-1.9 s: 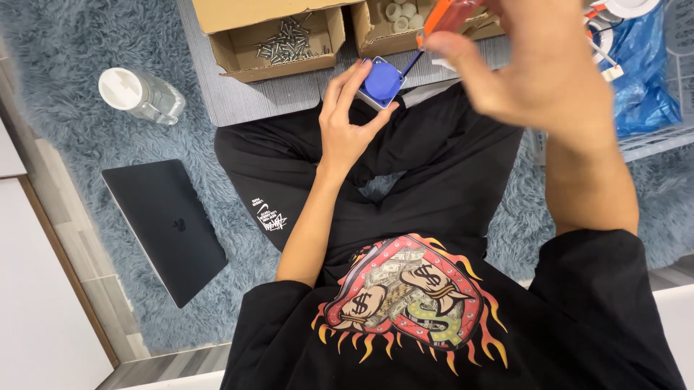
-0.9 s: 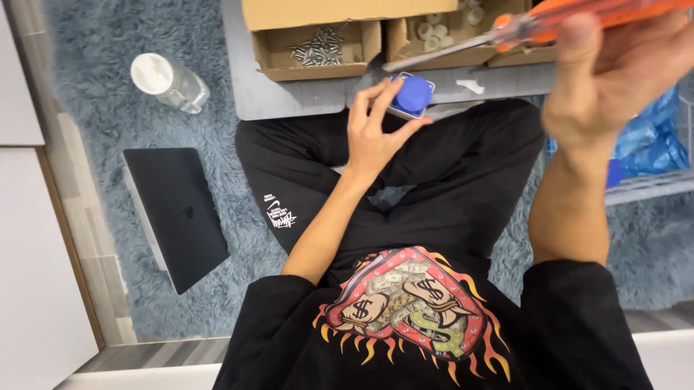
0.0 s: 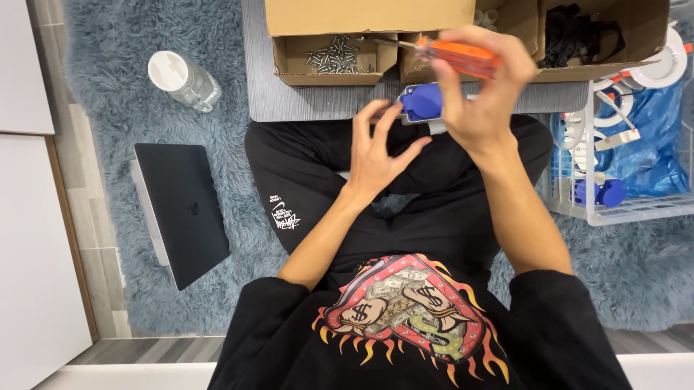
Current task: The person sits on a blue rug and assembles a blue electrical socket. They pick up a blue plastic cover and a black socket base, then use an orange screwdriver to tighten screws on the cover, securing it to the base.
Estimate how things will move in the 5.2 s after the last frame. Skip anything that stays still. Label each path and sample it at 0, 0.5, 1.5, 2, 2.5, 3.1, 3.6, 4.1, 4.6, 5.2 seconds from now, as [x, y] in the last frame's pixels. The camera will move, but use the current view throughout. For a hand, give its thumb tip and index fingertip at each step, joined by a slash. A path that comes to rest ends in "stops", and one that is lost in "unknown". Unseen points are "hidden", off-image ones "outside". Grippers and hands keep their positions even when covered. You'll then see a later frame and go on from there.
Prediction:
orange-handled screwdriver: [442, 52] [514, 101] [532, 137] [547, 138] [567, 101] [544, 74] [532, 75] [536, 76] [534, 80] [530, 88]
small metal screw: [365, 38] [372, 72] [385, 131] [399, 143] [440, 132] [444, 113] stops
left hand: [426, 138]/[399, 104] [358, 107]/[346, 83] [375, 131]/[385, 124] [392, 144]/[399, 138] [413, 129]/[413, 102] [416, 123]/[411, 90] stops
right hand: [438, 53]/[454, 35] [547, 112]/[609, 99] [580, 144]/[649, 123] [585, 145]/[649, 114] [591, 91]/outside [557, 64]/[651, 10] [500, 67]/[599, 31] [545, 87]/[597, 28] [501, 76]/[595, 28] [526, 105]/[588, 39]

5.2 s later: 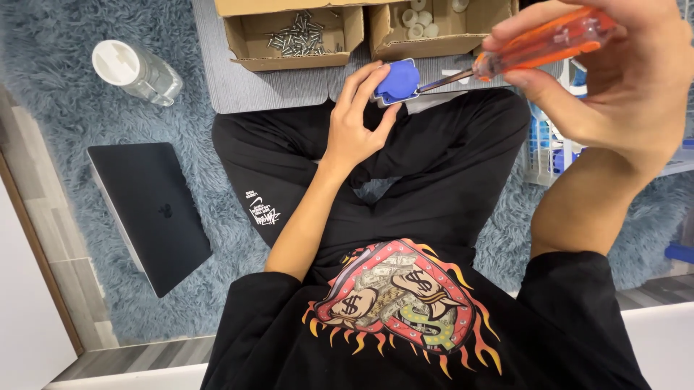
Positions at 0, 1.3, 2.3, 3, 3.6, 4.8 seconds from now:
orange-handled screwdriver: [512, 56] [503, 42] [488, 56] [496, 56] [497, 53] [485, 54]
right hand: [508, 76]/outside [468, 44]/[537, 4] [477, 63]/[509, 1] [502, 84]/[534, 2] [455, 40]/outside [446, 48]/[495, 1]

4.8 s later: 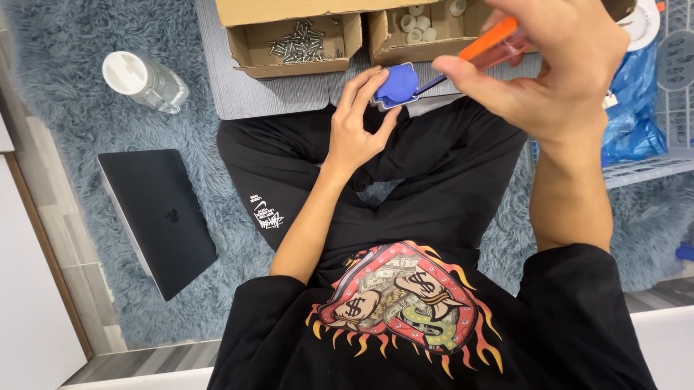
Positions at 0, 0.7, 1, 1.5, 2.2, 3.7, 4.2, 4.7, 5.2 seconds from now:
orange-handled screwdriver: [477, 54] [479, 65] [487, 65] [481, 71] [486, 64] [482, 64] [485, 66] [478, 68] [485, 68]
right hand: [440, 49]/[485, 2] [467, 70]/[510, 5] [450, 60]/[516, 16] [490, 82]/[508, 12] [442, 42]/[517, 9] [482, 77]/[517, 4] [436, 54]/[513, 9] [477, 73]/[495, 19] [447, 40]/[520, 7]

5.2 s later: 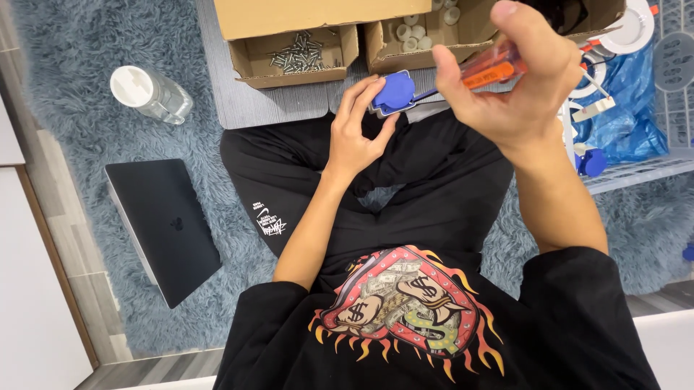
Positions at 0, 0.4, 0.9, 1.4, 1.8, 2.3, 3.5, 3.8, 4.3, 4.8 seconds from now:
right hand: [438, 48]/[505, 14] [479, 80]/[496, 9] [442, 56]/[504, 9] [476, 75]/[494, 6] [442, 54]/[501, 13] [473, 70]/[495, 5] [441, 73]/[474, 28] [425, 58]/[496, 20] [473, 70]/[483, 16] [424, 84]/[504, 12]

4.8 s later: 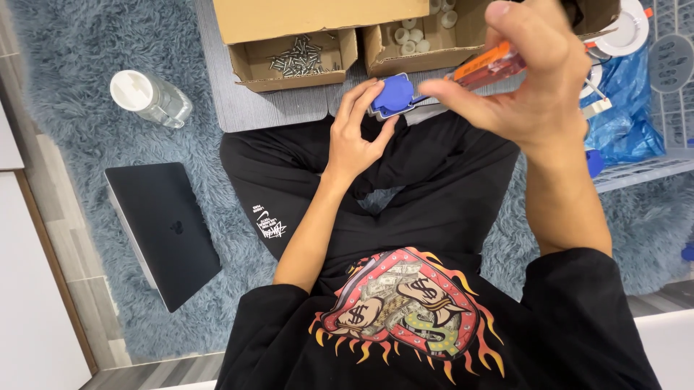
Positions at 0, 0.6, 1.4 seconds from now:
orange-handled screwdriver: [471, 74] [462, 80] [456, 87]
right hand: [421, 88]/[499, 17] [433, 82]/[467, 37] [451, 99]/[467, 48]

